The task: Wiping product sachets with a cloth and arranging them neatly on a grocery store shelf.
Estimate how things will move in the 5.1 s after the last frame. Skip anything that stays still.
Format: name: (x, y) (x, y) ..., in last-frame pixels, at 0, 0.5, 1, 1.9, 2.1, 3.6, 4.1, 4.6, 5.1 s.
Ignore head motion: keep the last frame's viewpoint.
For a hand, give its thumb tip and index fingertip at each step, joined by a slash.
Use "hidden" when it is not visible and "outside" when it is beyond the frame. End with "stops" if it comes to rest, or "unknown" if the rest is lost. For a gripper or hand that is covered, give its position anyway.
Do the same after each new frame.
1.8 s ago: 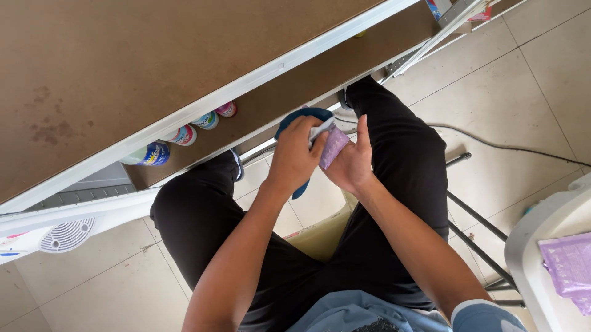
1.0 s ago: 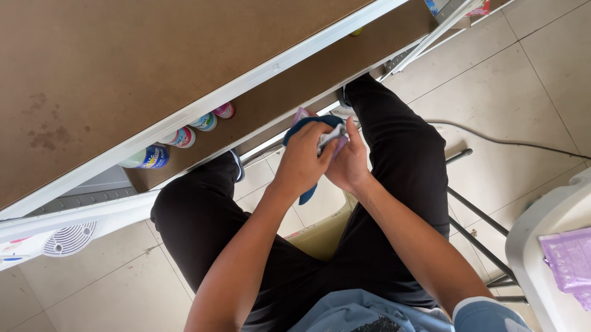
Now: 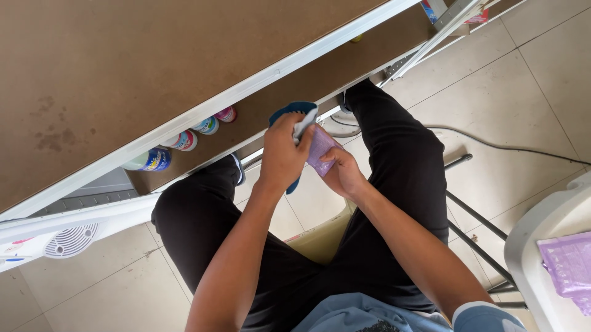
blue and grey striped cloth: (298, 117) (293, 115) (295, 114) (325, 142) (324, 141) (290, 114) (324, 140) (282, 115) (293, 123)
purple Downy sachet: (320, 148) (319, 145) (326, 138) (324, 124) (320, 123) (317, 150) (309, 126) (316, 149) (314, 143)
left hand: (311, 124)/(303, 118) (301, 119)/(294, 112) (307, 128)/(301, 121) (336, 161)/(334, 152) (335, 156)/(334, 146) (303, 124)/(298, 118) (342, 155)/(339, 144) (290, 116)/(282, 110) (309, 129)/(300, 124)
right hand: (324, 157)/(308, 128) (330, 157)/(308, 125) (350, 142)/(318, 118) (354, 134)/(322, 127) (351, 137)/(320, 128) (337, 148)/(308, 137) (364, 125)/(319, 134) (332, 141)/(311, 127) (330, 133)/(328, 121)

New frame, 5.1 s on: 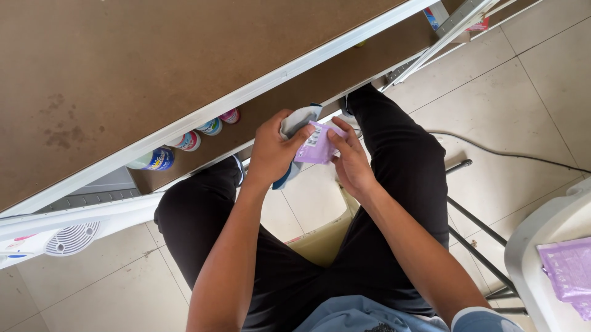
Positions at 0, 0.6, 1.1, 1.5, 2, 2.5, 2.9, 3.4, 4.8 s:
blue and grey striped cloth: (297, 122) (332, 145) (318, 130) (326, 139) (330, 143) (327, 137) (325, 138) (333, 148) (317, 122)
purple Downy sachet: (318, 143) (315, 126) (336, 158) (336, 155) (311, 129) (338, 153) (333, 139) (335, 132) (335, 154)
left hand: (314, 129)/(305, 123) (351, 161)/(342, 147) (337, 143)/(331, 135) (341, 150)/(334, 141) (345, 157)/(341, 146) (343, 150)/(340, 140) (342, 154)/(337, 147) (344, 167)/(340, 156) (335, 136)/(331, 130)
right hand: (334, 133)/(332, 121) (359, 127)/(318, 134) (363, 126)/(316, 126) (362, 127)/(320, 134) (362, 128)/(317, 132) (362, 126)/(316, 135) (377, 119)/(322, 113) (383, 119)/(329, 109) (362, 131)/(320, 132)

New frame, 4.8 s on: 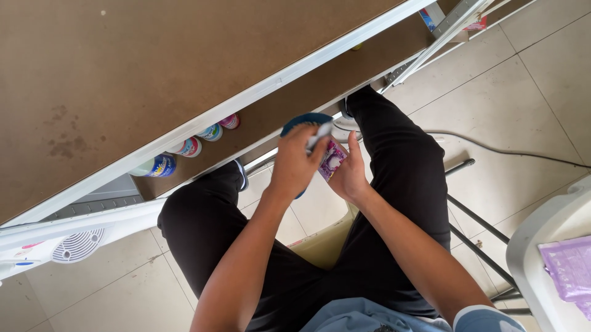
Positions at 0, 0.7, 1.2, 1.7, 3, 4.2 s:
blue and grey striped cloth: (310, 126) (299, 123) (296, 119) (310, 126) (331, 147) (306, 129)
purple Downy sachet: (331, 157) (325, 153) (325, 149) (338, 145) (333, 130) (332, 156)
left hand: (329, 140)/(325, 134) (313, 132)/(308, 126) (306, 124)/(301, 120) (321, 142)/(316, 135) (343, 170)/(343, 161) (322, 142)/(318, 133)
right hand: (356, 133)/(315, 136) (341, 154)/(313, 138) (347, 153)/(314, 135) (366, 144)/(331, 108) (361, 138)/(330, 111) (347, 149)/(319, 136)

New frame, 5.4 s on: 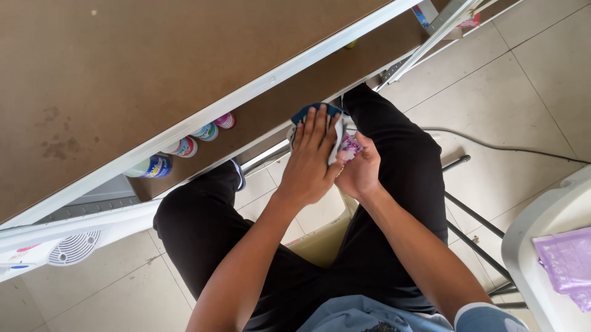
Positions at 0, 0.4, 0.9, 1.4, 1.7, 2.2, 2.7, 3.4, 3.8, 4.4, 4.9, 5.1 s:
blue and grey striped cloth: (317, 127) (308, 117) (301, 116) (309, 128) (317, 138) (318, 137) (328, 146) (299, 145) (299, 138) (293, 142) (292, 131) (298, 127)
purple Downy sachet: (347, 145) (324, 162) (337, 161) outside hidden outside outside hidden hidden hidden hidden hidden
purple Downy sachet: (566, 259) (566, 259) (566, 259) (566, 259) (566, 259) (566, 259) (566, 259) (566, 259) (566, 259) (587, 243) (556, 206) (419, 162)
left hand: (345, 152)/(335, 114) (311, 124)/(306, 119) (304, 107)/(303, 113) (319, 128)/(312, 121) (328, 136)/(320, 140) (325, 141)/(315, 137) (333, 149)/(326, 147) (308, 151)/(300, 139) (310, 144)/(298, 134) (308, 147)/(293, 138) (301, 119)/(296, 116) (291, 107)/(295, 104)
right hand: (358, 135)/(328, 127) (345, 157)/(313, 147) (363, 167)/(352, 121) unknown

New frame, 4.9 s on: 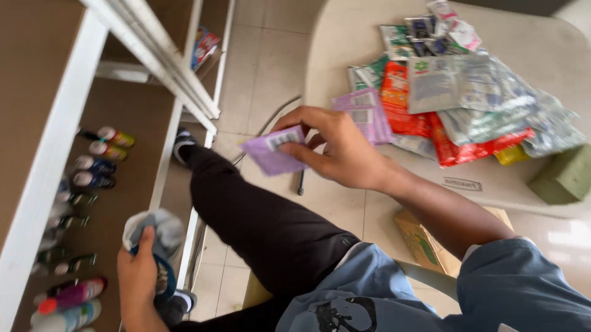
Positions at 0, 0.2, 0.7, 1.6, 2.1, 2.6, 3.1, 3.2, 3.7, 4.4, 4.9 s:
blue and grey striped cloth: (155, 242) (151, 238) (137, 257) (144, 265) (143, 278) (149, 286) (156, 283) (150, 285) (148, 276) (130, 236) (129, 242)
purple Downy sachet: (276, 151) (198, 201) (161, 227) (160, 236) (165, 238) (160, 244) (164, 246) (165, 248) (166, 230) (174, 217) (174, 220)
left hand: (149, 229)/(150, 227) (123, 236)/(132, 226) (84, 270)/(122, 236) (120, 240)/(126, 234) (129, 241)/(129, 242) (128, 243)/(133, 246) (135, 240)/(138, 248) (138, 243)/(133, 248) (105, 245)/(125, 247) (176, 232)/(144, 211) (172, 232)/(131, 215)
right hand: (286, 152)/(276, 130) (203, 195)/(194, 186) (157, 216)/(150, 218) (160, 234)/(150, 229) (164, 237)/(153, 227) (162, 244)/(158, 238) (164, 247)/(159, 240) (167, 247)/(163, 241) (178, 230)/(163, 222) (186, 219)/(155, 217) (177, 219)/(149, 219)

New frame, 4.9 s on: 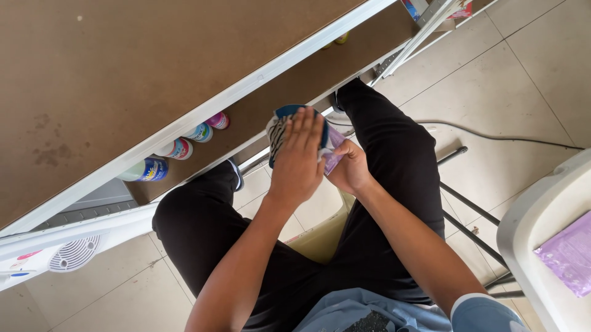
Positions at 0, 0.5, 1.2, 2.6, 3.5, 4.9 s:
blue and grey striped cloth: (292, 132) (303, 140) (301, 141) (297, 136) (298, 141) (311, 159)
purple Downy sachet: (333, 148) hidden hidden (335, 124) (325, 127) (307, 133)
left hand: (323, 154)/(314, 114) (333, 166)/(337, 129) (330, 168)/(341, 136) (320, 169)/(334, 144) (297, 151)/(307, 126) (324, 152)/(318, 145)
right hand: (337, 150)/(310, 126) (365, 120)/(317, 126) (365, 119)/(312, 127) (386, 110)/(324, 105) (367, 112)/(317, 107) (351, 118)/(303, 129)

